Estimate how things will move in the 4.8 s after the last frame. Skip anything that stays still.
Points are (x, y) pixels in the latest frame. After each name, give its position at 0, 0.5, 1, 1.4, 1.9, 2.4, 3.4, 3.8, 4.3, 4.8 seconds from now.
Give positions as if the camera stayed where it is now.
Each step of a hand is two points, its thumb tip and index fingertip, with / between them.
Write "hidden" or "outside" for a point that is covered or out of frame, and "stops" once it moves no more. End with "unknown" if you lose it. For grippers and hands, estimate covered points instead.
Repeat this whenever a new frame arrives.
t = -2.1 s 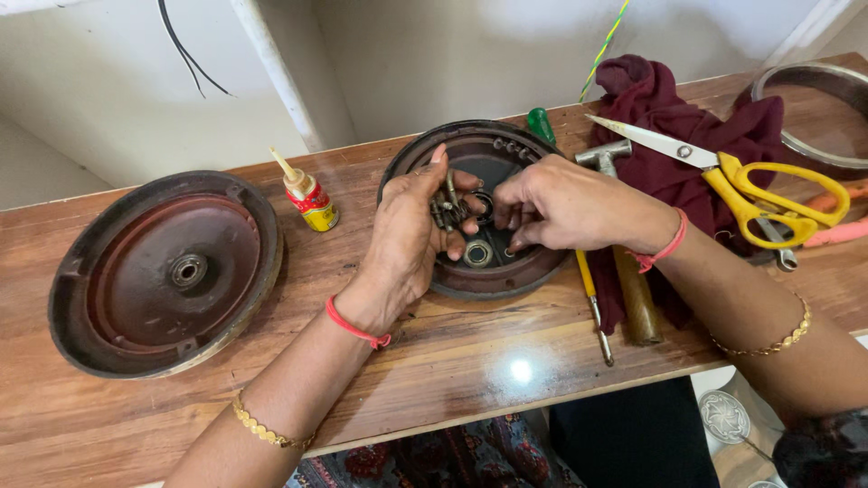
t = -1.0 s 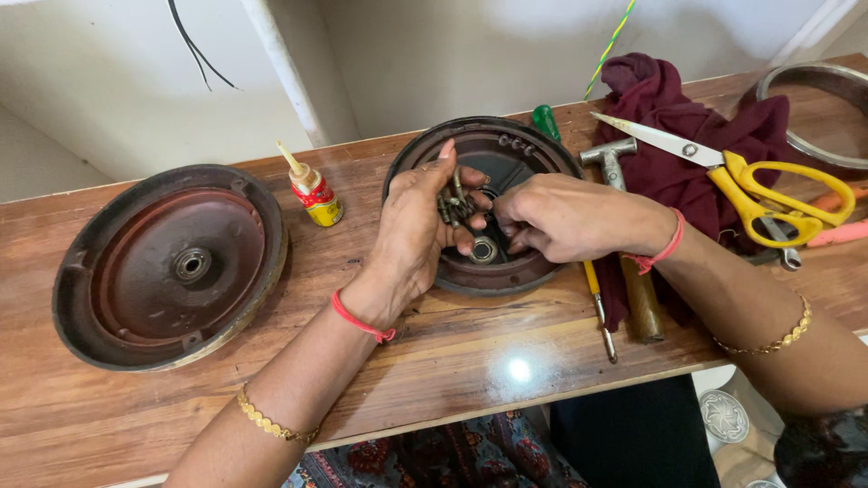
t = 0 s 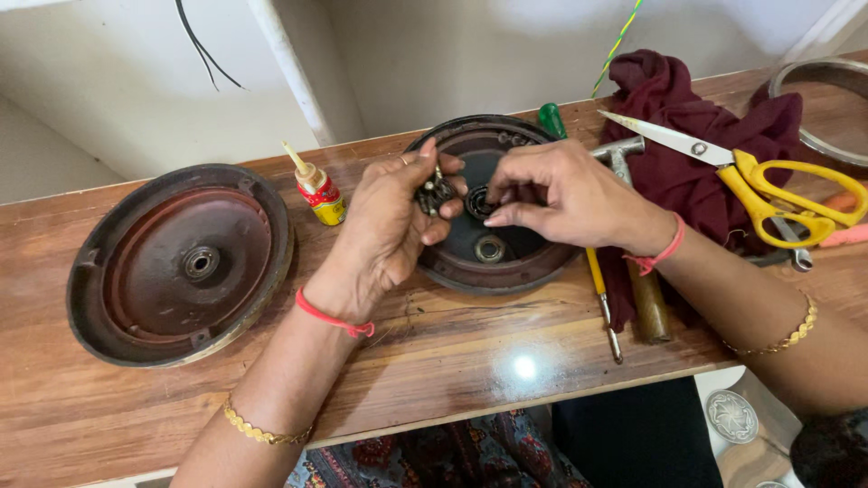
round dark ribbed fan motor cover: (491, 205) (491, 205) (491, 205) (491, 205) (490, 185) (476, 190) (460, 166) (481, 155) (484, 107) (471, 155)
bunch of screws and small metal parts: (434, 192) (214, 254) (227, 263) (238, 264) stops
small metal bearing ring: (490, 248) (487, 247) (489, 243) (481, 198) hidden hidden (222, 223) stops
left hand: (430, 140)/(455, 165) (227, 211)/(244, 228) (245, 258)/(243, 238) (483, 244)/(459, 195) (192, 225)/(158, 215) (174, 236)/(161, 239) (451, 132)/(421, 103) (504, 83)/(476, 65) (545, 97)/(487, 19) (540, 27)/(532, 31)
right hand: (492, 223)/(495, 195) (493, 258)/(495, 229) (494, 249)/(504, 228) (494, 195)/(495, 185) (541, 111)/(549, 94) (515, 157)/(544, 118) (541, 164)/(514, 141) (532, 210)/(477, 167) (547, 204)/(476, 133) (557, 181)/(521, 174)

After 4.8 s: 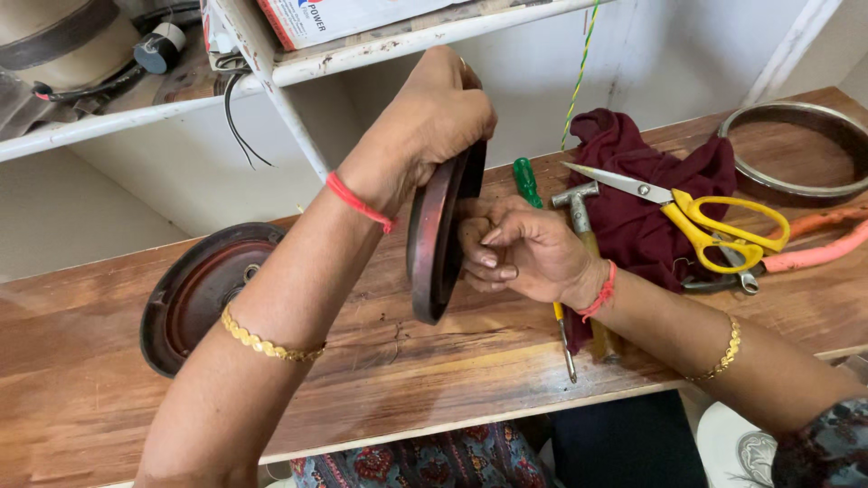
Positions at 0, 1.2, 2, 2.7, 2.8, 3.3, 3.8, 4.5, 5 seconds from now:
round dark ribbed fan motor cover: (445, 217) (457, 213) (460, 239) (464, 234) (464, 235) (457, 241) (454, 246) stops
yellow-handled scissors: (674, 201) (674, 201) (674, 201) (674, 201) (674, 201) (674, 201) (673, 223) (656, 209) (571, 197)
left hand: (479, 125)/(475, 127) (488, 269)/(418, 208) (383, 229)/(407, 220) (419, 254)/(417, 219) (418, 253)/(415, 216) (410, 256)/(408, 229) (405, 259)/(404, 240) (396, 257)/(396, 234) (395, 259)/(393, 230)
right hand: (496, 239)/(469, 234) (500, 233)/(502, 234) (489, 234)/(462, 221) (486, 242)/(459, 213) (485, 241)/(458, 211) (551, 167)/(545, 151) (584, 210)/(594, 198) (608, 195)/(613, 168) (502, 222)/(474, 217)

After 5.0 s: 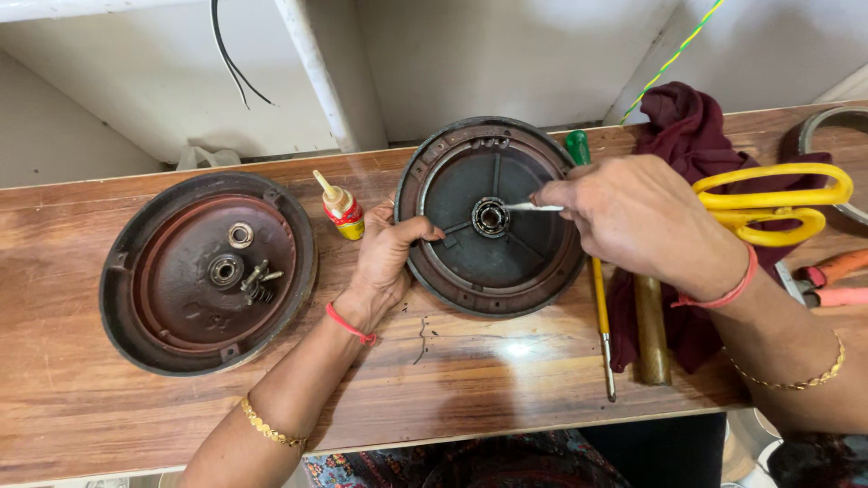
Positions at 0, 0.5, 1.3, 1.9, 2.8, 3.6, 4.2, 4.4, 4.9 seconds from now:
yellow-handled scissors: (685, 202) (645, 247) (655, 217) (652, 215) (659, 208) (585, 131) (645, 162) (655, 170) (652, 184)
right hand: (579, 213)/(544, 202) (546, 240)/(528, 214) (551, 220)/(539, 209) (554, 234)/(537, 212) (555, 236)/(544, 231) (501, 213)/(520, 218) (541, 225)/(527, 218) (550, 211)/(541, 203) (553, 222)/(547, 216)

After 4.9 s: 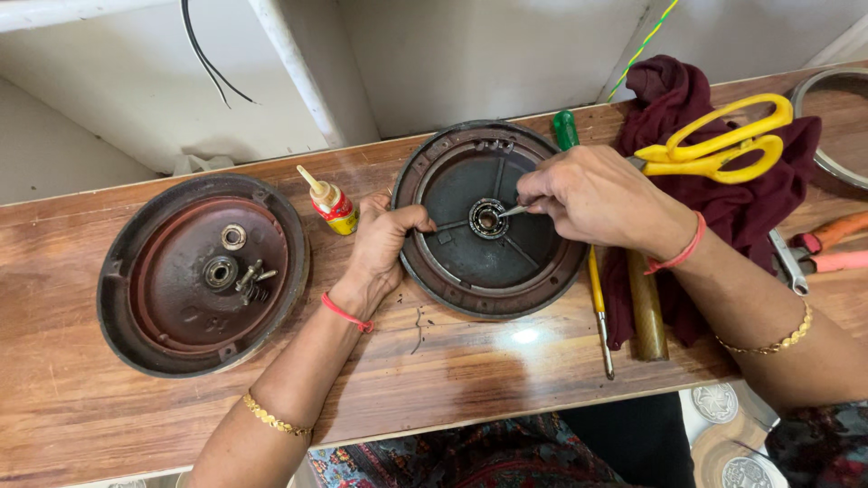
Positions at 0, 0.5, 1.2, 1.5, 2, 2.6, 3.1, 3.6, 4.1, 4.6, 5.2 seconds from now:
yellow-handled scissors: (642, 163) (634, 171) (638, 182) (628, 192) (649, 164) (834, 161) (824, 205) (645, 174) (634, 202) (639, 210) (634, 214)
left hand: (427, 223)/(423, 200) (427, 224)/(416, 196) (426, 223)/(400, 193) (427, 223)/(421, 196) (425, 220)/(410, 195) (426, 219)/(423, 203) (426, 222)/(427, 201) (428, 222)/(429, 206) (426, 222)/(420, 196) (427, 222)/(426, 203) (427, 222)/(424, 202)
right hand: (545, 207)/(538, 201) (536, 226)/(535, 218) (528, 218)/(520, 212) (522, 225)/(520, 220) (545, 210)/(540, 209) (665, 151)/(668, 140) (656, 196)/(674, 173) (538, 208)/(530, 201) (521, 214)/(525, 207) stops

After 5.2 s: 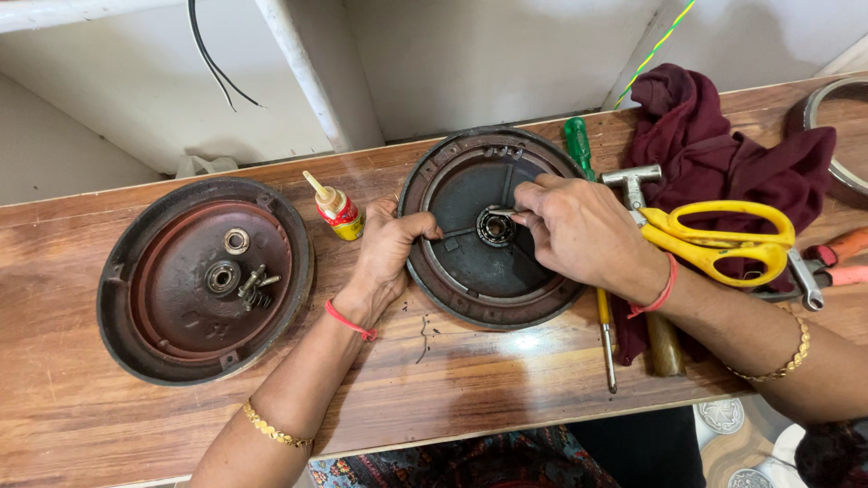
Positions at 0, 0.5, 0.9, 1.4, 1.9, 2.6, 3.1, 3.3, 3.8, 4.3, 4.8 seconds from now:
yellow-handled scissors: (644, 224) (627, 180) (620, 156) (639, 175) (636, 195) (624, 169) (628, 225) (635, 180) (624, 238) (638, 236) (625, 174)
left hand: (434, 230)/(430, 210) (432, 230)/(414, 202) (433, 230)/(424, 206) (433, 229)/(414, 201) (433, 228)/(410, 200) (435, 231)/(432, 214) (437, 224)/(425, 204) (434, 228)/(426, 211) (434, 228)/(428, 214) (436, 227)/(424, 209) (437, 224)/(417, 205)
right hand: (530, 223)/(534, 216) (525, 224)/(519, 218) (530, 232)/(531, 224) (535, 213)/(528, 206) (528, 219)/(520, 211) (524, 233)/(523, 226) (518, 226)/(514, 217) (530, 231)/(525, 225) (511, 224)/(513, 214) (518, 218)/(523, 197) (521, 216)/(521, 206)

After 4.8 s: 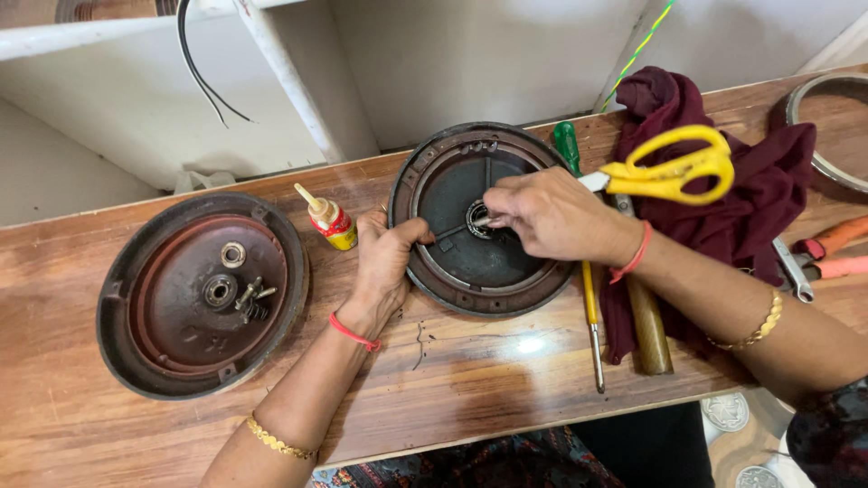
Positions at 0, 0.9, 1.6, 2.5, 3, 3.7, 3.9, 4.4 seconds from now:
yellow-handled scissors: (609, 179) (834, 180) (637, 182) (602, 173) (601, 175) (593, 174) (591, 171) (605, 178)
left hand: (427, 232)/(408, 215) (427, 230)/(426, 211) (429, 231)/(431, 207) (429, 231)/(431, 207) (428, 232)/(430, 208) (428, 230)/(427, 211) (426, 230)/(420, 210) (426, 231)/(428, 208)
right hand: (509, 223)/(508, 213) (692, 184)/(694, 182) (529, 222)/(519, 215) (519, 223)/(509, 219) (517, 226)/(505, 222) (513, 223)/(499, 219) (510, 217)/(498, 212) (522, 227)/(496, 218)

